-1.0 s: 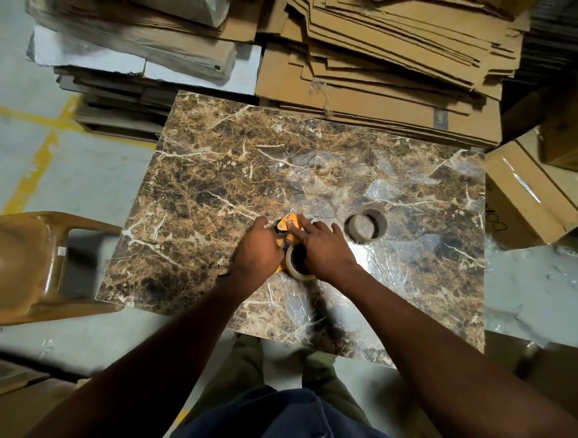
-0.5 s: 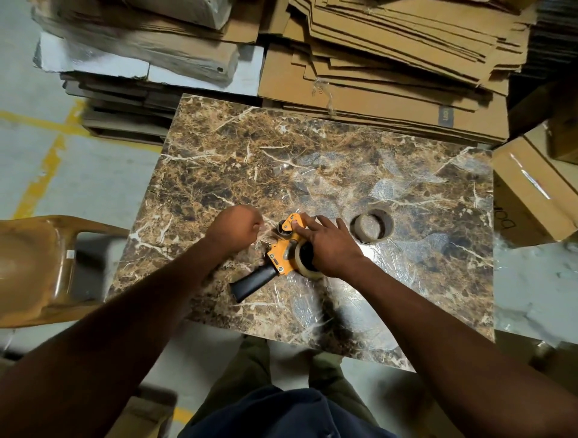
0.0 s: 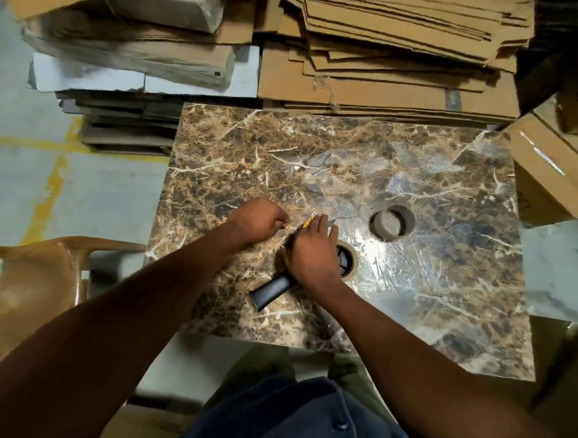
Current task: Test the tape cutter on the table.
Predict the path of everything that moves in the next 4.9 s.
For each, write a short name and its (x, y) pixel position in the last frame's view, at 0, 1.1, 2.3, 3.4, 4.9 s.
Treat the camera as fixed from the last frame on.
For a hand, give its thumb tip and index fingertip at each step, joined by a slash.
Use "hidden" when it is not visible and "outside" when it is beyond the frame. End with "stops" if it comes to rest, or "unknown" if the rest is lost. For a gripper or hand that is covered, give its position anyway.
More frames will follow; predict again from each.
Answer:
orange tape dispenser with black handle and tape roll: (303, 262) (327, 221) (319, 197) (354, 251) (382, 298)
left hand: (284, 222)/(289, 220) (289, 204)/(297, 198) (283, 193)/(291, 180) (330, 219)/(326, 190) (327, 220)/(324, 190)
right hand: (289, 248)/(309, 231) (299, 253)/(303, 256) (329, 224)/(342, 227) (367, 283)/(377, 287) (405, 337)/(407, 344)

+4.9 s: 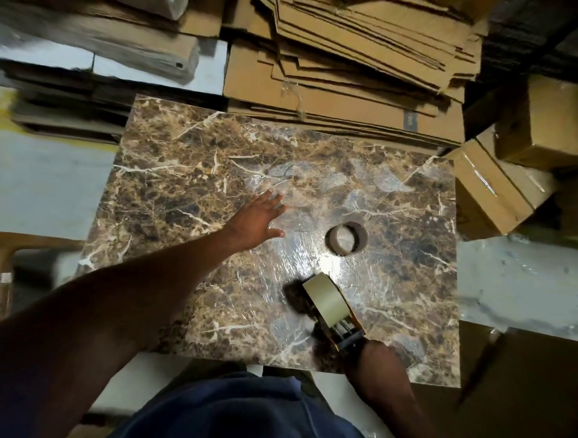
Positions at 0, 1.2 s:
orange tape dispenser with black handle and tape roll: (332, 313) (286, 236)
left hand: (285, 232)/(284, 202) (267, 219)/(260, 200)
right hand: (350, 353)/(353, 359) (282, 267)/(301, 272)

